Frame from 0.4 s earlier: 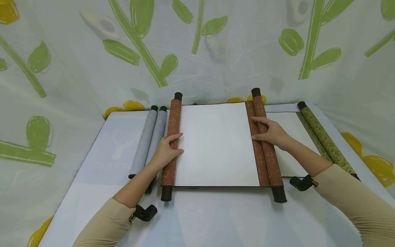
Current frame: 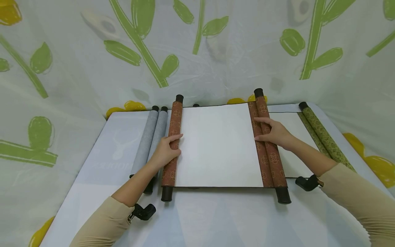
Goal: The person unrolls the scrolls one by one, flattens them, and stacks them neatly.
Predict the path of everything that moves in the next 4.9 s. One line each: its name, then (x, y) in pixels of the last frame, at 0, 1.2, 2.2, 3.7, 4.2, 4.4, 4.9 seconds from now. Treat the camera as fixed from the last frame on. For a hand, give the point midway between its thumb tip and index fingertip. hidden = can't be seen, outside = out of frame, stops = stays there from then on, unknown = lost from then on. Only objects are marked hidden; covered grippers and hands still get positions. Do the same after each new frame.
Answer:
left hand: (179, 143) (178, 141) (174, 137) (175, 140) (171, 139) stops
right hand: (255, 129) (261, 126) (268, 126) (273, 127) unknown

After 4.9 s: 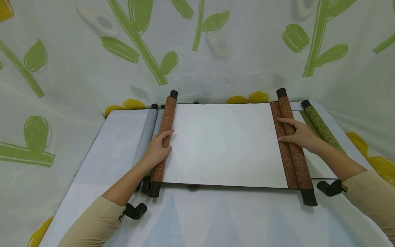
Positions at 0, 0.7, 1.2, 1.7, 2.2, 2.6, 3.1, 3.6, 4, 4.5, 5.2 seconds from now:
red-brown patterned scroll: (230, 145) (231, 145) (233, 144) (237, 143) (242, 142) (248, 141) (250, 140) stops
left hand: (171, 139) (172, 140) (168, 137) (169, 137) (173, 135) (182, 135) (185, 132) (185, 134) (181, 138) (171, 134) (157, 134)
right hand: (277, 128) (283, 128) (289, 128) (297, 125) (303, 121) (306, 120) (307, 124) (308, 127) (308, 125) (293, 115) (271, 110)

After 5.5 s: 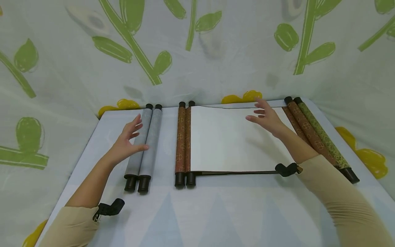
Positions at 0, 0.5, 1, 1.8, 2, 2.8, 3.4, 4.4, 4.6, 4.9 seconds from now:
light grey-blue scroll: (144, 141) (144, 141) (144, 141) (145, 142) (147, 142) (154, 140) (160, 136) (177, 137) (179, 138) (182, 139)
left hand: (143, 132) (129, 132) (130, 138) (139, 145) (141, 146) (154, 146) (161, 142) (169, 136) (173, 137) (178, 138)
right hand: (250, 107) (214, 108) (181, 118) (148, 139) (147, 140) (149, 142) (152, 132) (177, 126) (177, 126) (179, 129)

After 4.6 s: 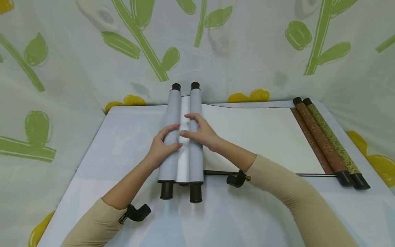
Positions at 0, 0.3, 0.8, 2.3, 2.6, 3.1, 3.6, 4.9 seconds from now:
light grey-blue scroll: (184, 136) (187, 137) (188, 136) (194, 137) (195, 138) (198, 137) (198, 139) (201, 139)
right hand: (182, 123) (184, 126) (190, 125) (203, 124) (204, 124) (208, 126) (213, 125) (220, 124)

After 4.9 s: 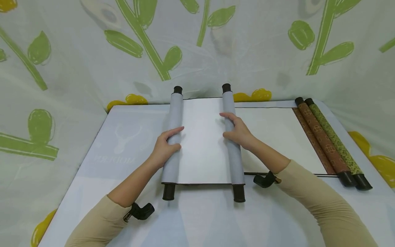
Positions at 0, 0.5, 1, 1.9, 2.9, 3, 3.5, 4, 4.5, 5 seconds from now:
light grey-blue scroll: (203, 139) (205, 140) (205, 139) (210, 140) (211, 140) (211, 140) (212, 139) (211, 140) (214, 141) (214, 141)
right hand: (222, 124) (221, 125) (226, 124) (232, 125) (241, 121) (240, 121) (239, 122) (245, 121) (244, 124) (248, 124)

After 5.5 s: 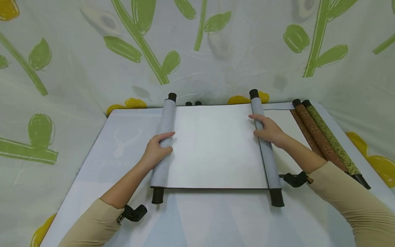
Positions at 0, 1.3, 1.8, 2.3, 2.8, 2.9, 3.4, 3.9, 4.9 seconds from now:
light grey-blue scroll: (215, 145) (220, 144) (221, 145) (220, 144) (223, 145) stops
left hand: (171, 140) (169, 137) (170, 141) (167, 139) (170, 140) (171, 141) (165, 138) stops
right hand: (250, 124) (261, 122) (259, 124) (262, 122) (267, 123) (267, 124) (269, 121) (273, 120) (279, 121)

